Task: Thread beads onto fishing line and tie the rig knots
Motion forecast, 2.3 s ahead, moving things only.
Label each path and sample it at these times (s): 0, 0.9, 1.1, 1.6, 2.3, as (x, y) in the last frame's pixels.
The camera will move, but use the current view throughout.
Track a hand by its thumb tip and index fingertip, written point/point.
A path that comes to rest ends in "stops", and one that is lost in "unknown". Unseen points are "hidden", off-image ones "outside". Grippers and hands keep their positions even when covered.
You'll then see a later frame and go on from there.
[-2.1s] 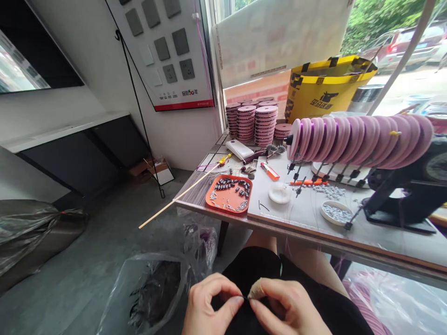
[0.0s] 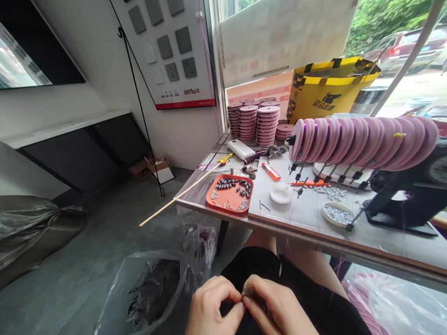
left hand: (237, 302)/(241, 315) (247, 309)/(248, 296) (243, 300)/(247, 313) (240, 308)/(245, 317) (238, 309)/(242, 306)

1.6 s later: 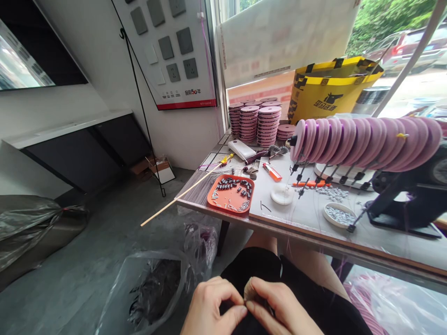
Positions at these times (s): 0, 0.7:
left hand: (241, 308)/(246, 317) (240, 309)/(243, 306)

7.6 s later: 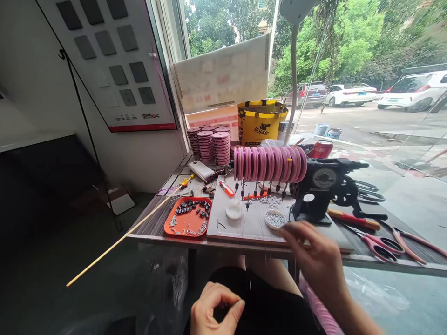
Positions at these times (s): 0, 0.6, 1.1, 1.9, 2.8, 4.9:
left hand: (242, 296)/(236, 309) (236, 293)/(230, 296) (235, 289)/(239, 306) (243, 294)/(237, 316) (238, 301)/(238, 319) (232, 294)/(229, 299)
right hand: (276, 233)/(275, 240) (251, 298)/(247, 296) (251, 294)/(246, 302) (250, 297)/(245, 308) (247, 297)/(245, 311) (242, 294)/(244, 304)

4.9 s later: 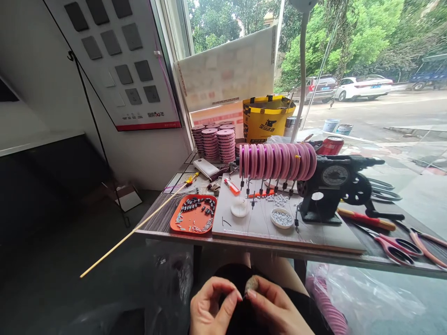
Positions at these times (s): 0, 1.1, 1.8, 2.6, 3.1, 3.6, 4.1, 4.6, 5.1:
left hand: (238, 290)/(235, 294) (244, 303)/(246, 305) (239, 301)/(246, 305) (240, 302)/(246, 308) (239, 302)/(245, 310) (236, 301)/(243, 309) (239, 300)/(243, 311) stops
right hand: (248, 290)/(250, 300) (251, 305)/(255, 320) (254, 308)/(255, 320) (253, 311)/(260, 318) (251, 309)/(260, 318) (250, 310)/(251, 308) (249, 300)/(251, 309) (250, 302)/(251, 313) (251, 302)/(250, 314)

